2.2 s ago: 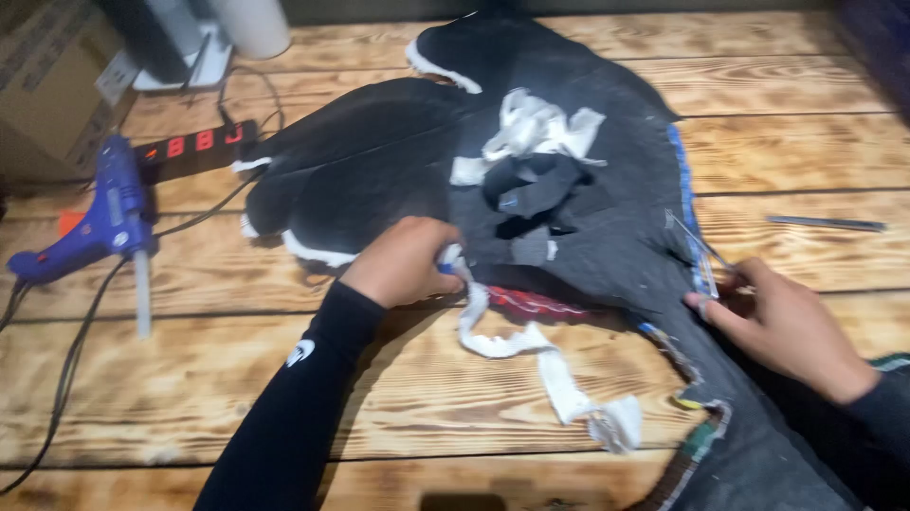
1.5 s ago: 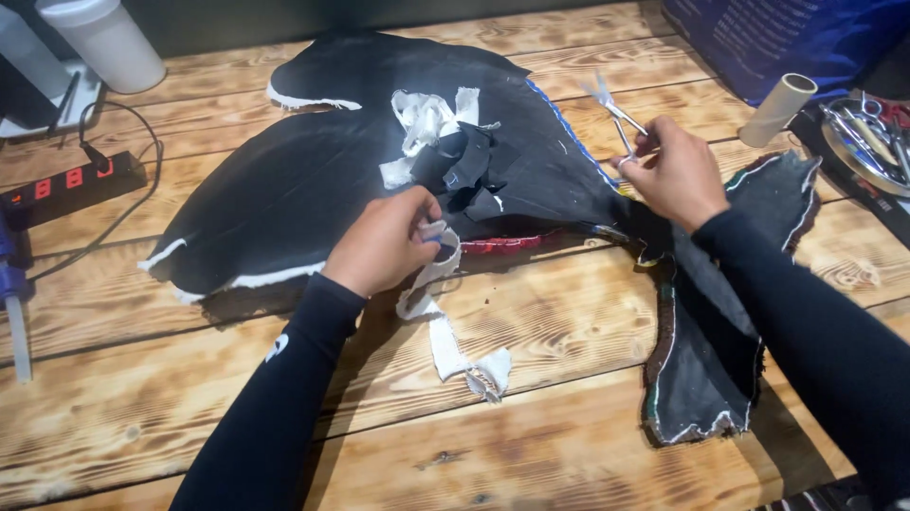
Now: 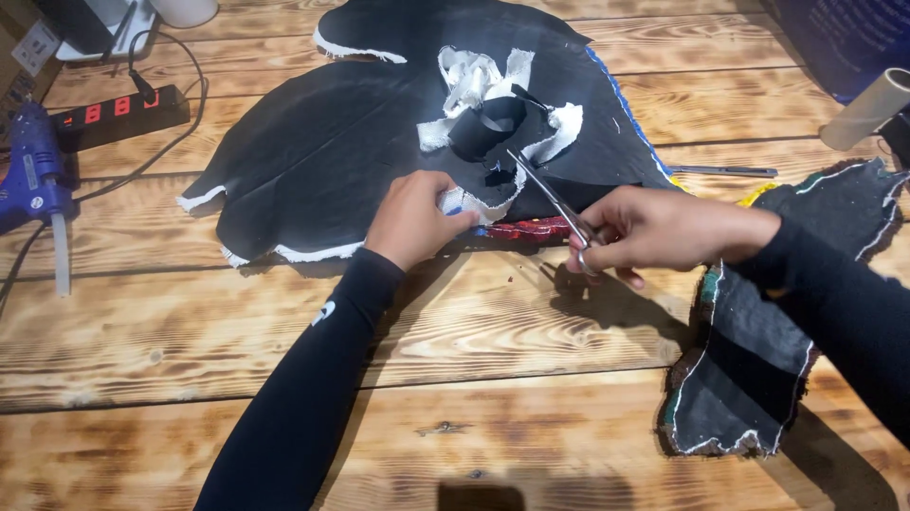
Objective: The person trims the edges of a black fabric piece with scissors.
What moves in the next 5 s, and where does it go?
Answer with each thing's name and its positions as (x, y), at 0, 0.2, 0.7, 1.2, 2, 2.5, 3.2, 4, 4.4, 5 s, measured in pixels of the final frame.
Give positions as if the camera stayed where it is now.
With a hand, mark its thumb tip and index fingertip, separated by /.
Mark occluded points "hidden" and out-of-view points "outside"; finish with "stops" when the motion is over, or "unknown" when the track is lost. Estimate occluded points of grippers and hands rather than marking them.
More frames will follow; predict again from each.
metal scissors: (560, 209) (525, 227) (512, 249) (493, 253) (493, 281) (490, 315) (492, 320) (499, 326) (502, 326) (507, 327)
large black fabric piece with colored edges: (476, 156) (466, 157) (460, 156) (463, 163) (460, 170) (461, 178) (458, 188) stops
long white fabric strip: (543, 150) (525, 151) (515, 159) (512, 169) (509, 190) (511, 205) (512, 215) (517, 221) stops
left hand: (474, 215)/(452, 197) (456, 218)/(437, 194) (457, 225)/(436, 216) (448, 233)/(439, 225) (442, 263)/(443, 258) (450, 294)/(450, 279) (451, 300)/(450, 288) stops
right hand: (571, 271)/(569, 274) (546, 271)/(535, 268) (526, 274)/(543, 307) (501, 258)/(523, 298) (503, 289)/(520, 325) (495, 341)/(510, 377) (503, 351)/(526, 376) (512, 360)/(524, 380) (514, 351)/(532, 381) (522, 347)/(543, 379)

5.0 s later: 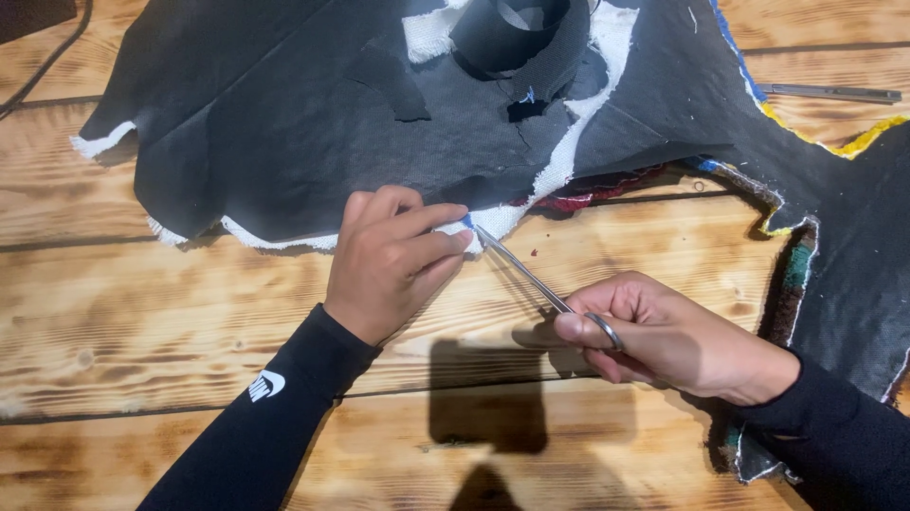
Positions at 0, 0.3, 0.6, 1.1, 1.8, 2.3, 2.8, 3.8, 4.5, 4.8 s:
metal scissors: (545, 290) (541, 287) (538, 285) (536, 286) (534, 286) (529, 287) (522, 291) (518, 285) stops
right hand: (564, 320)/(589, 363) (559, 313)/(596, 355) (554, 318)/(582, 356) (547, 325)/(570, 361) (553, 318)/(574, 361) (545, 319)/(579, 361) (527, 323)/(547, 364) (530, 313)/(553, 356) (513, 318)/(539, 357) (521, 309)/(548, 351)

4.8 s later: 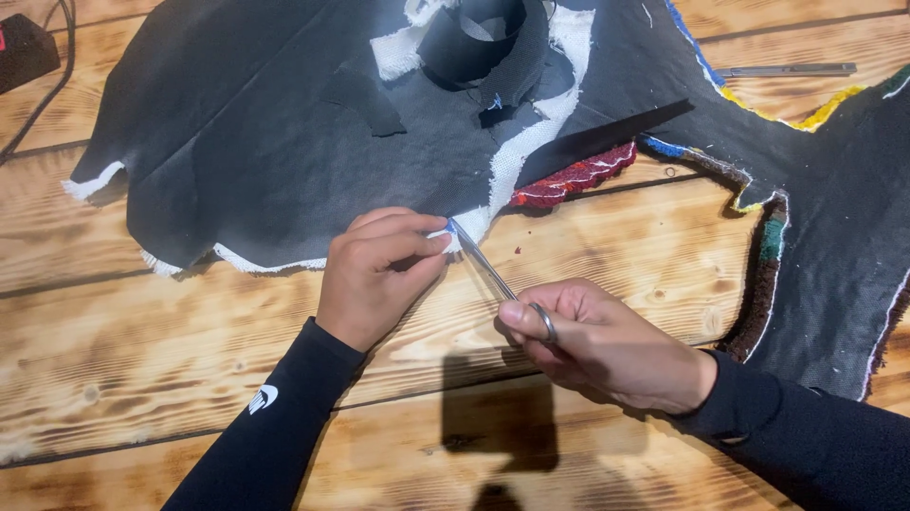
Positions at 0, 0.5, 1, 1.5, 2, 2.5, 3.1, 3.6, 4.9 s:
metal scissors: (502, 284) (497, 290) (496, 288) (499, 286) (498, 284) (506, 284) (456, 116) (478, 136) (393, 48)
large black fabric piece with colored edges: (452, 95) (454, 95) (456, 95) (456, 96) (459, 94) (460, 95) (453, 72) (481, 52) (472, 38)
long white fabric strip: (540, 132) (540, 136) (539, 135) (539, 134) (541, 132) (542, 133) (569, 74) (595, 34) (584, 10)
left hand: (446, 256)/(444, 248) (445, 256)/(444, 245) (443, 256)/(442, 245) (441, 252)/(439, 246) (439, 236)/(432, 238) (436, 230)/(434, 223) (424, 176)/(421, 155) (443, 177)/(446, 166) (441, 172)/(402, 136)
right hand: (511, 307)/(542, 346) (499, 320)/(534, 357) (497, 313)/(534, 357) (501, 306)/(542, 354) (502, 300)/(543, 352) (511, 306)/(552, 356) (476, 171)/(480, 162) (501, 173)/(508, 145) (448, 120)/(449, 95)

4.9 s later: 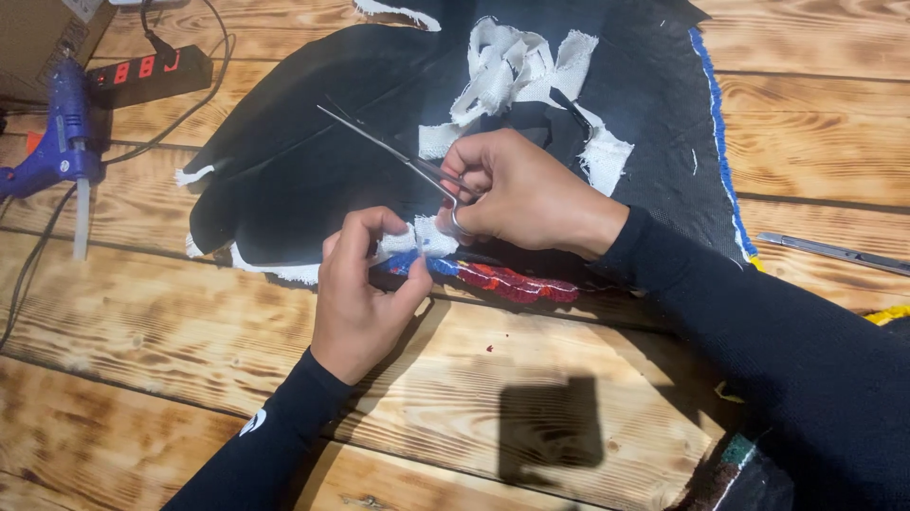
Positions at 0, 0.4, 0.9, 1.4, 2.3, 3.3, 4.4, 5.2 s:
metal scissors: (409, 165) (401, 179) (398, 196) (465, 235) (500, 342) (501, 332) (504, 343) (502, 352)
large black fabric piece with colored edges: (483, 168) (482, 173) (479, 167) (468, 169) (460, 181) (457, 186) stops
long white fabric strip: (604, 163) (604, 172) (602, 169) (558, 243) stops
left hand: (424, 264)/(399, 229) (423, 286)/(417, 278) (414, 303)/(416, 284) (413, 314)/(412, 295) (416, 322)/(413, 311) (412, 318)/(412, 306) (421, 330)/(420, 316) (421, 330)/(420, 319)
right hand: (441, 226)/(449, 207) (437, 239)/(443, 223) (440, 249)/(449, 231) (474, 306)/(505, 307) (520, 376)/(537, 403) (525, 341)/(545, 383) (523, 367)/(556, 394) (515, 382)/(544, 411)

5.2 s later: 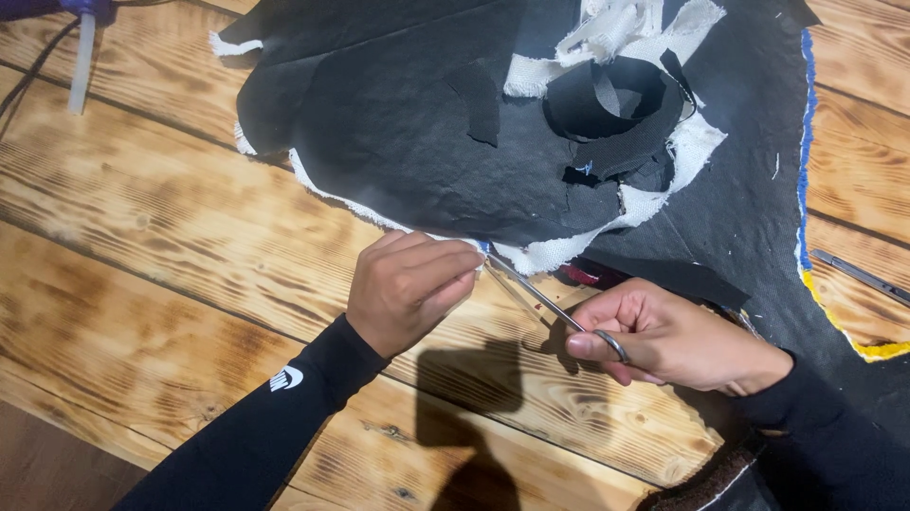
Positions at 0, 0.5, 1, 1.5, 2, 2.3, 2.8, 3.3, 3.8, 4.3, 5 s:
metal scissors: (557, 311) (556, 314) (560, 316) (557, 315) (555, 316) (566, 322) (575, 295) (583, 312) (556, 286) (559, 287) (555, 296)
large black fabric piece with colored edges: (557, 125) (556, 126) (553, 130) (557, 131) (553, 131) (551, 134) (534, 147) (515, 144) (508, 140) stops
left hand: (473, 272)/(475, 260) (473, 272)/(476, 261) (470, 269)/(473, 258) (473, 272)/(478, 263) (472, 267)/(475, 255) (480, 245)/(481, 242) (476, 244)/(482, 239) (470, 250)/(482, 248) stops
right hand: (570, 344)/(591, 376) (569, 356)/(585, 381) (578, 346)/(612, 378) (571, 345)/(608, 377) (572, 348)/(601, 378) (608, 379)/(586, 337) (616, 350)/(596, 303) (640, 373)/(621, 336) (602, 335)/(585, 304) (606, 336)/(604, 317) (596, 352)/(594, 332)

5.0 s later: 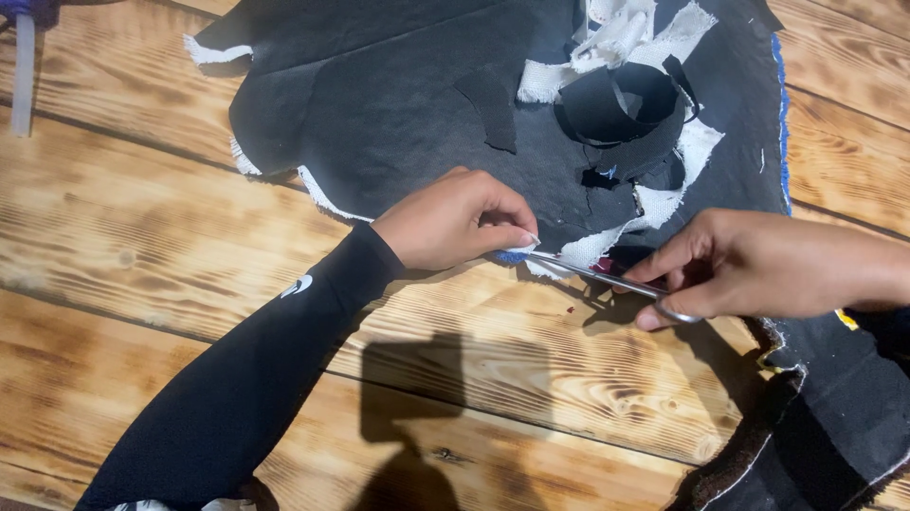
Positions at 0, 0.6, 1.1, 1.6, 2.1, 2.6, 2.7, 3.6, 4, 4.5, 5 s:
metal scissors: (614, 280) (618, 281) (618, 273) (617, 273) (621, 275) (630, 277) (673, 257) (717, 221) stops
slim metal utility knife: hidden hidden hidden hidden hidden hidden hidden hidden outside (546, 353) (536, 332)
large black fabric piece with colored edges: (563, 129) (561, 129) (561, 128) (565, 129) (566, 129) (568, 129) (568, 131) (598, 136) (610, 138) (607, 136) (591, 134)
left hand: (530, 240)/(533, 239) (529, 241)/(533, 240) (531, 242)/(535, 241) (531, 242)/(535, 243) (532, 245)/(537, 243) (533, 243)/(537, 242) (533, 247)/(535, 244) (539, 252)/(543, 238) (547, 251)/(551, 237) stops
right hand: (648, 326)/(631, 308) (638, 323)/(645, 326) (654, 313)/(657, 323) (663, 306)/(661, 315) (649, 315)/(674, 329) (680, 318)/(698, 333) (724, 308)/(729, 310) (846, 265)/(879, 210) (888, 251)/outside (561, 318)/(537, 313) (550, 294)/(526, 297)

